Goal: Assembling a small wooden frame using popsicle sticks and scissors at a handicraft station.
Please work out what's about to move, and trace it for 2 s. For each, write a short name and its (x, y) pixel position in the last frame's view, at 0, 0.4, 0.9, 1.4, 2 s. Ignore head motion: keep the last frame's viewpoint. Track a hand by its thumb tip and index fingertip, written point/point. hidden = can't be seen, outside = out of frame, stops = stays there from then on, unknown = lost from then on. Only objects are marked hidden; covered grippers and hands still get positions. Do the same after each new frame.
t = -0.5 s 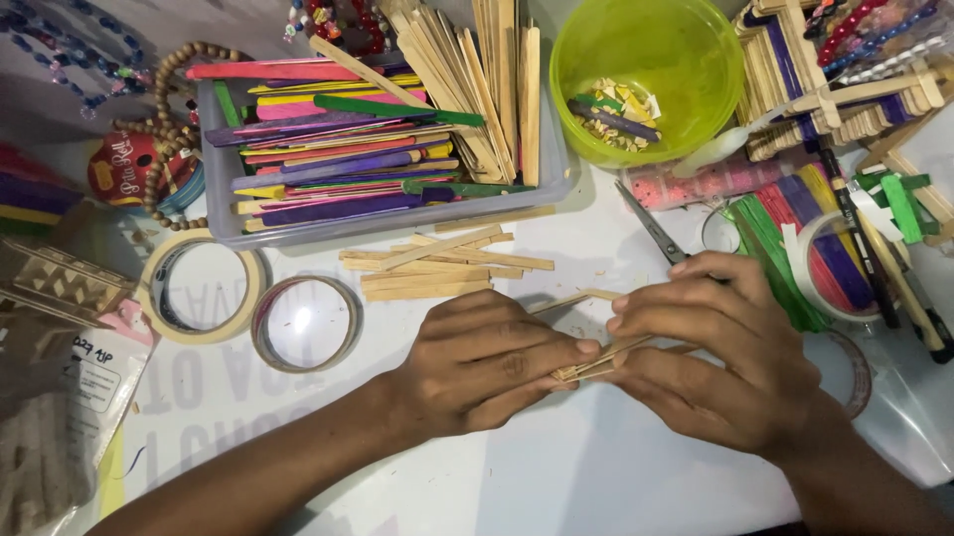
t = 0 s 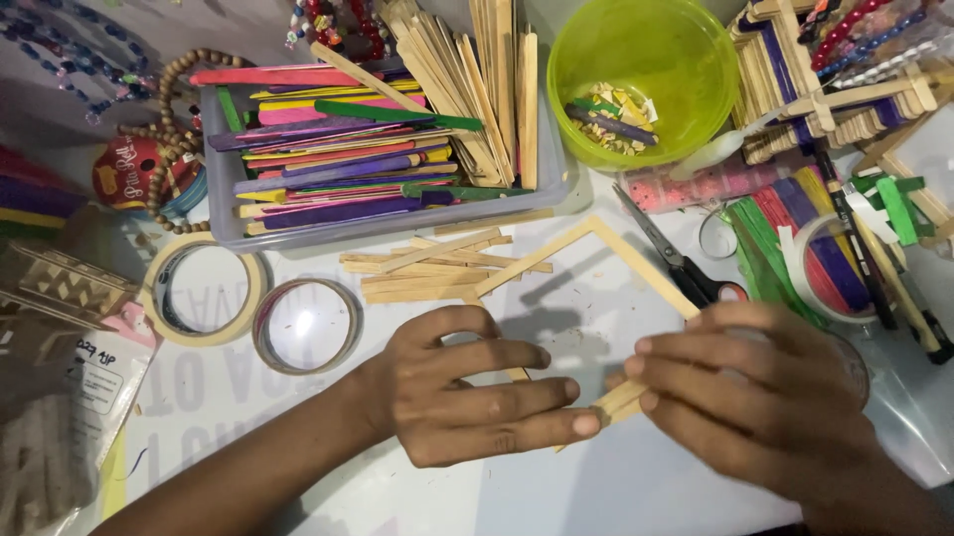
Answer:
square popsicle stick frame: (584, 320) (619, 327) (583, 284) (587, 366) (595, 326)
loose plain wooden popsicle stick: (620, 402) (637, 426) (587, 382) (625, 415) (847, 304)
left hand: (571, 405)/(595, 410) (463, 248)/(461, 186) (472, 246)/(459, 198) (510, 312)/(544, 279) (527, 317)/(524, 314)
right hand: (642, 403)/(648, 405) (662, 420)/(666, 431) (609, 388)/(634, 405) (649, 390)/(658, 388) (812, 294)/(820, 302)

